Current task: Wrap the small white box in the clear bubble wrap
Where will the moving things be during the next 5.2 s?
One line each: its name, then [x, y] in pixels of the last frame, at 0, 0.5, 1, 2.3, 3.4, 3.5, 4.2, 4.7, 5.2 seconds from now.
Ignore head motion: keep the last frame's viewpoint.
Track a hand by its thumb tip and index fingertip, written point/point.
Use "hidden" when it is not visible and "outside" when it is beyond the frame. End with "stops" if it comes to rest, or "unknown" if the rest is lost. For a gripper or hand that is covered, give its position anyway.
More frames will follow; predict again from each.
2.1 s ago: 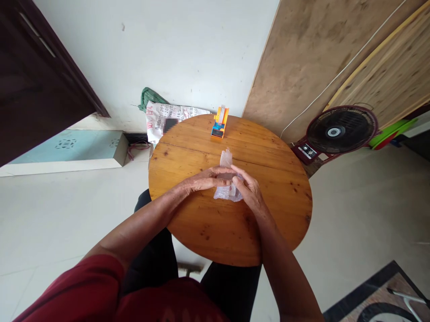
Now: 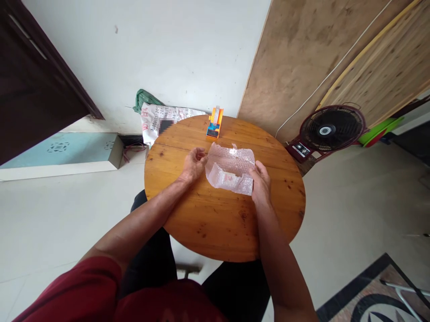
clear bubble wrap sheet: [230, 170] [229, 169] [222, 180] [219, 175] [215, 174] [221, 173] stops
small white box with red logo: [230, 179] [230, 179] [227, 180] [270, 177] stops
left hand: [210, 158]/[205, 152] [217, 160]/[221, 165] [216, 184]/[213, 186] [222, 194]/[230, 172] unknown
right hand: [250, 168]/[253, 162] [251, 168]/[240, 170] [237, 182]/[236, 177] [270, 180]/[277, 171] [204, 173]/[210, 173] [218, 174]/[222, 172] [238, 184]/[240, 172] [241, 176]/[242, 168] [241, 175]/[242, 169]

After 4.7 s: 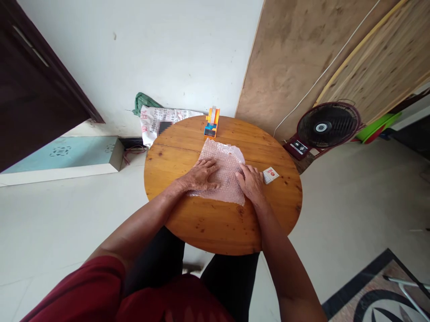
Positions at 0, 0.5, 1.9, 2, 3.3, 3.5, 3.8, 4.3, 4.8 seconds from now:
left hand: [219, 187]/[220, 168] [218, 189]/[221, 169] [241, 167]/[244, 161] [241, 167]/[244, 161] [230, 148]/[230, 146] [215, 143]/[218, 141] [209, 141]/[212, 140] stops
right hand: [238, 173]/[239, 165] [238, 172]/[239, 166] [240, 173]/[241, 170] [240, 173]/[241, 171] [247, 147]/[240, 150] stops

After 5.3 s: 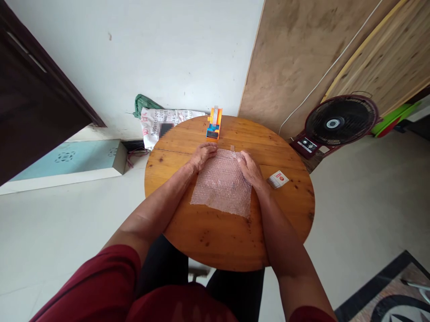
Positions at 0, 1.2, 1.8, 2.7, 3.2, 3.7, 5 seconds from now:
left hand: [216, 148]/[218, 147] [222, 161]/[219, 151] [238, 182]/[239, 165] [239, 187]/[238, 165] [239, 186]/[237, 165] [233, 180]/[237, 165] [231, 187]/[232, 162]
right hand: [239, 159]/[238, 152] [240, 161]/[246, 154] [243, 161]/[245, 154] [243, 158]/[240, 150] [247, 159]/[242, 153] [215, 168]/[216, 159] [237, 163]/[240, 155]

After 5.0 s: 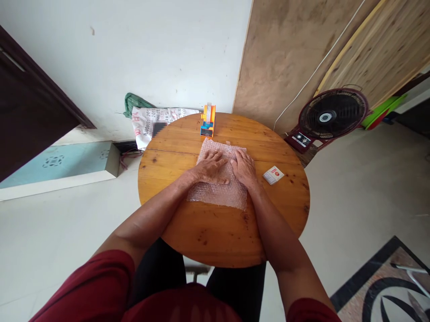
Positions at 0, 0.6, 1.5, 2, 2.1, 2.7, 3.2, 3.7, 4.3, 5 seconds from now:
small white box with red logo: [273, 175] [273, 175] [271, 171] [270, 168] [253, 166] [237, 165] [226, 171] [222, 172] stops
left hand: [228, 184]/[228, 159] [233, 192]/[236, 164] [233, 193]/[235, 166] [233, 193]/[235, 167] [233, 192]/[236, 166] [229, 188]/[237, 166] [220, 162]/[224, 159] [220, 161]/[224, 162] stops
right hand: [233, 160]/[235, 151] [237, 161]/[237, 151] [260, 169]/[266, 155] [261, 171]/[264, 159] [246, 171]/[247, 154] [236, 163]/[233, 156] [222, 177]/[222, 161] [225, 180]/[221, 166] stops

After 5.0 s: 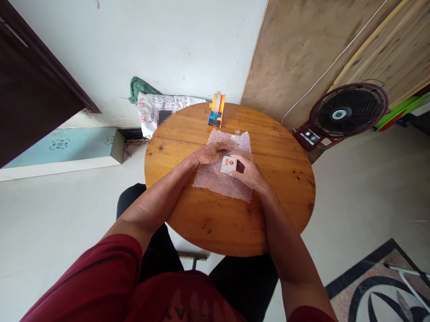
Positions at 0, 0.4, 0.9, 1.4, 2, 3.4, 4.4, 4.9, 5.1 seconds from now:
clear bubble wrap sheet: [224, 166] [223, 167] [223, 167] [222, 166] [222, 166] [234, 156] [229, 158] stops
left hand: [229, 153]/[232, 156] [229, 153]/[232, 155] [229, 153]/[232, 155] [229, 154]/[232, 155] [226, 152]/[231, 152] [228, 161]/[227, 161] [236, 165]/[224, 163] [236, 166]/[224, 162] [236, 166]/[225, 160]
right hand: [230, 173]/[227, 157] [230, 173]/[227, 157] [231, 172]/[227, 157] [231, 172]/[228, 153] [233, 173]/[229, 155] [247, 159]/[238, 154] [238, 163]/[240, 165] [239, 162]/[242, 165] [240, 160]/[241, 159]

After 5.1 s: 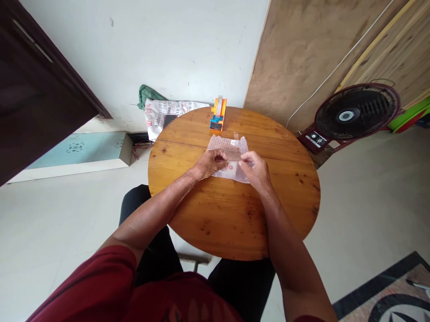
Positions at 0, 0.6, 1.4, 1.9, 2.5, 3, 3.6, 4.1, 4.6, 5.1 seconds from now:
left hand: [235, 168]/[225, 162] [230, 165]/[226, 161] [216, 164]/[211, 165] [215, 167]/[205, 168] [218, 168]/[215, 165] [222, 168]/[215, 160] [225, 161]/[222, 161] [229, 165]/[230, 167] [229, 168]/[230, 164] [230, 170]/[233, 165]
right hand: [240, 162]/[241, 161] [229, 166]/[226, 170] [229, 166]/[228, 170] [230, 166]/[228, 171] [229, 166]/[227, 170] [229, 166]/[227, 170] [228, 167]/[226, 169] [230, 167]/[228, 169] [234, 168]/[236, 166] [246, 162]/[247, 160]

